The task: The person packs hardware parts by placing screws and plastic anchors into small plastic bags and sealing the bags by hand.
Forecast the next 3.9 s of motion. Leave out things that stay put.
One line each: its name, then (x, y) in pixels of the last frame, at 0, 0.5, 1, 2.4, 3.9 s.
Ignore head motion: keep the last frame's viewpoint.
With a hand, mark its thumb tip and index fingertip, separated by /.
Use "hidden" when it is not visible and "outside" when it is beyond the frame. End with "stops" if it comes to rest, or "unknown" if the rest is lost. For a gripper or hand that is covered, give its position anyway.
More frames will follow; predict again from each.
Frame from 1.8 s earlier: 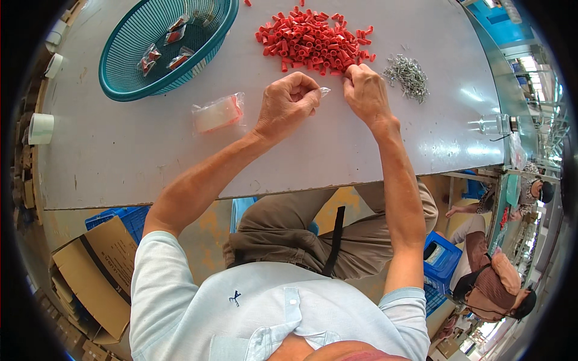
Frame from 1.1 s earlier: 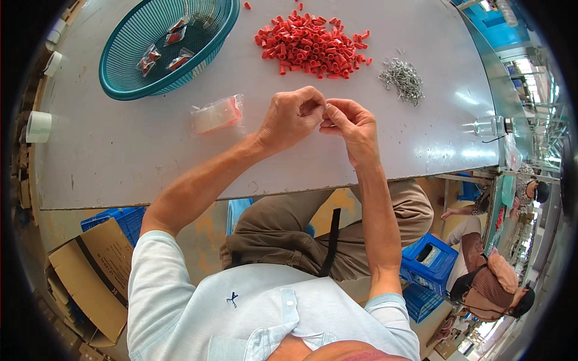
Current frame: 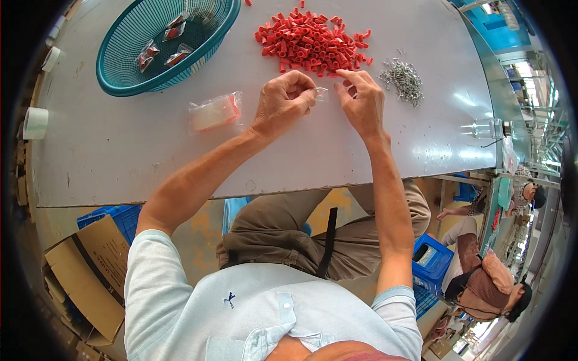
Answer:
small clear zip bag: (320, 94) (323, 96) (322, 112) (319, 100) (321, 115)
red plastic anchor: (334, 74) (335, 97) (327, 105) hidden hidden
left hand: (314, 92)/(314, 91) (316, 96)/(315, 92) (318, 104)/(318, 101) (313, 96)/(314, 93) (312, 83)/(319, 84)
right hand: (339, 85)/(339, 71) (337, 100)/(341, 93) (331, 105)/(328, 101) (326, 96)/(330, 84) (333, 106)/(337, 108)

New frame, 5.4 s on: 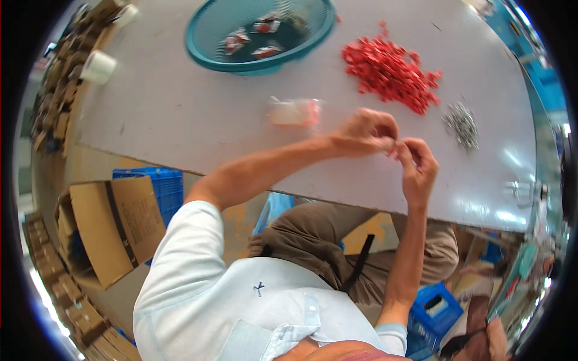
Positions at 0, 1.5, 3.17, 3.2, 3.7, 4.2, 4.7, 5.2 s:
small clear zip bag: (395, 150) (387, 150) (346, 130) (350, 132) (358, 17) (278, 27) stops
left hand: (389, 143)/(392, 140) (393, 141)/(394, 140) (379, 129)/(376, 135) (381, 129)/(378, 137) (397, 149)/(391, 147) (342, 159)/(345, 158) (295, 130)/(301, 121) (299, 132)/(301, 125)
right hand: (400, 144)/(399, 145) (401, 144)/(398, 141) (384, 144)/(377, 141) (387, 145)/(379, 141) (382, 24)/(379, 17) (344, 117)/(341, 113) (318, 117)/(313, 112) (320, 118)/(320, 117)

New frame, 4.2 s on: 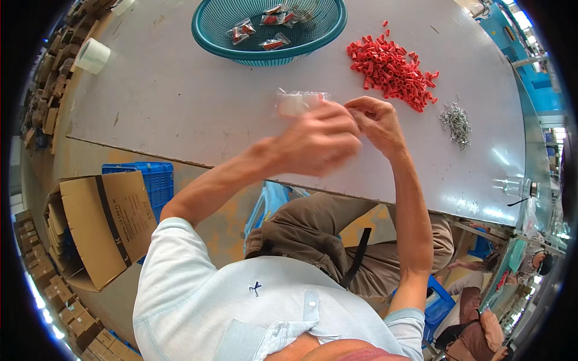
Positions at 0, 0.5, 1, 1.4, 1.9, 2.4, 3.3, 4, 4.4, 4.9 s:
small clear zip bag: hidden hidden hidden (332, 112) (376, 141) (394, 144) (388, 141) (401, 136) (389, 133) (390, 131)
clear pack of zip bags: (301, 103) (306, 108) (310, 111) (316, 110) (305, 110) stops
left hand: (350, 150)/(354, 148) (301, 121)/(309, 112) (305, 123)/(309, 116) (306, 124)/(313, 117) (358, 138)/(366, 121) (391, 144)/(389, 143) (390, 141)/(386, 139) (393, 140)/(391, 139) (387, 131)/(385, 129) (384, 131)/(385, 128)
right hand: (349, 111)/(346, 107) (325, 109)/(319, 105) (326, 111)/(325, 109) (339, 111)/(336, 110) (383, 137)/(390, 134) (394, 151)/(398, 139) (397, 139)/(390, 135) (398, 140)/(397, 141) (393, 140)/(394, 142) (417, 141)/(416, 137)

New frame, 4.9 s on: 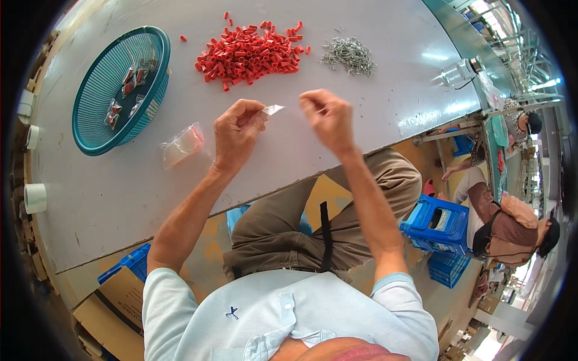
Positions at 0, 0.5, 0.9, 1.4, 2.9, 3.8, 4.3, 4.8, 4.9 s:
small clear zip bag: (271, 110) (282, 119) (280, 123) (283, 123) (283, 119) (286, 101) stops
pinch of silver screws: hidden hidden hidden (324, 42) (336, 67) (290, 103) stops
left hand: (265, 114)/(264, 111) (272, 121)/(271, 116) (270, 126)/(270, 120) (272, 125)/(273, 119) (273, 120)/(274, 115) (279, 100)/(277, 97) (280, 103)/(281, 98) stops
right hand: (304, 100)/(303, 97) (369, 44)/(366, 44) (340, 33)/(344, 29) (329, 41)/(324, 41) (341, 65)/(337, 64) (296, 101)/(293, 101) (290, 103)/(289, 99) (292, 98)/(292, 94) (295, 94)/(291, 94)

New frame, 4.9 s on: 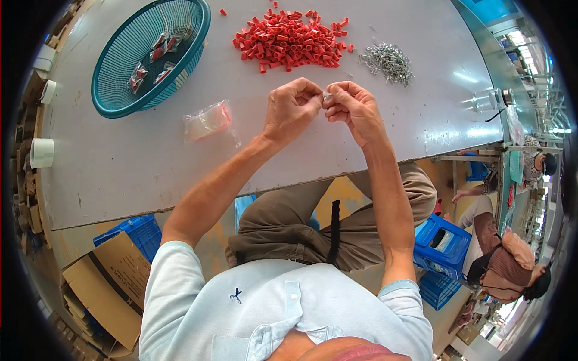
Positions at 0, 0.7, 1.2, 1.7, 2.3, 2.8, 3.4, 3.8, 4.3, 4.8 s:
small clear zip bag: (325, 97) (327, 104) (323, 97) (319, 91) (324, 97) (319, 90) (327, 108) (324, 101) (318, 89) (319, 93)
red plastic anchor: hidden hidden hidden hidden hidden (337, 88) (328, 103) hidden hidden hidden
red plastic anchor: hidden hidden hidden hidden hidden hidden hidden hidden (333, 64) (322, 91)
left hand: (317, 97)/(319, 95) (321, 103)/(324, 98) (316, 102)/(318, 96) (311, 88)/(312, 88) (316, 98)/(317, 95) (312, 89)/(312, 86) (322, 100)/(324, 99) (319, 96)/(320, 96) (313, 88)/(313, 86) (313, 88)/(313, 85)
right hand: (332, 90)/(328, 89) (328, 101)/(327, 97) (324, 103)/(326, 98) (342, 91)/(342, 89) (345, 72)/(350, 65) (343, 92)/(345, 83) (330, 104)/(327, 97) (328, 99)/(332, 94) (333, 67)/(336, 61) (323, 94)/(328, 81)

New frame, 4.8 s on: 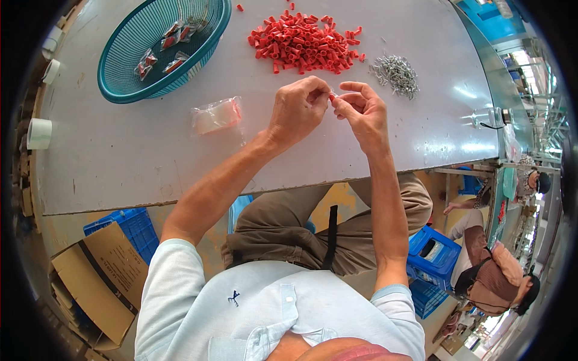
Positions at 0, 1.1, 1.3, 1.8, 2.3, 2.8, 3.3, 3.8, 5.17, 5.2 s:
small clear zip bag: (331, 99) (336, 115) (341, 115) (337, 119) (339, 127) (339, 124) (347, 55) hidden hidden hidden
clear pack of zip bags: (217, 116) (217, 116) (217, 116) (217, 116) (217, 116) (217, 116) (217, 116) (217, 116) (235, 114) (235, 112)
left hand: (325, 94)/(325, 90) (332, 102)/(332, 106) (334, 101)/(332, 106) (335, 111)/(336, 108) (339, 122)/(339, 120) (339, 120)/(340, 118) (341, 108)/(344, 106) (303, 171)/(301, 168) (236, 124)/(240, 108) (236, 124)/(241, 107)
right hand: (334, 101)/(340, 88) (340, 111)/(340, 107) (347, 110)/(345, 109) (345, 115)/(343, 113) (345, 121)/(344, 121) (348, 117)/(347, 114) (366, 57)/(357, 51) (276, 96)/(273, 97) (257, 110)/(259, 98) (256, 111)/(258, 97)

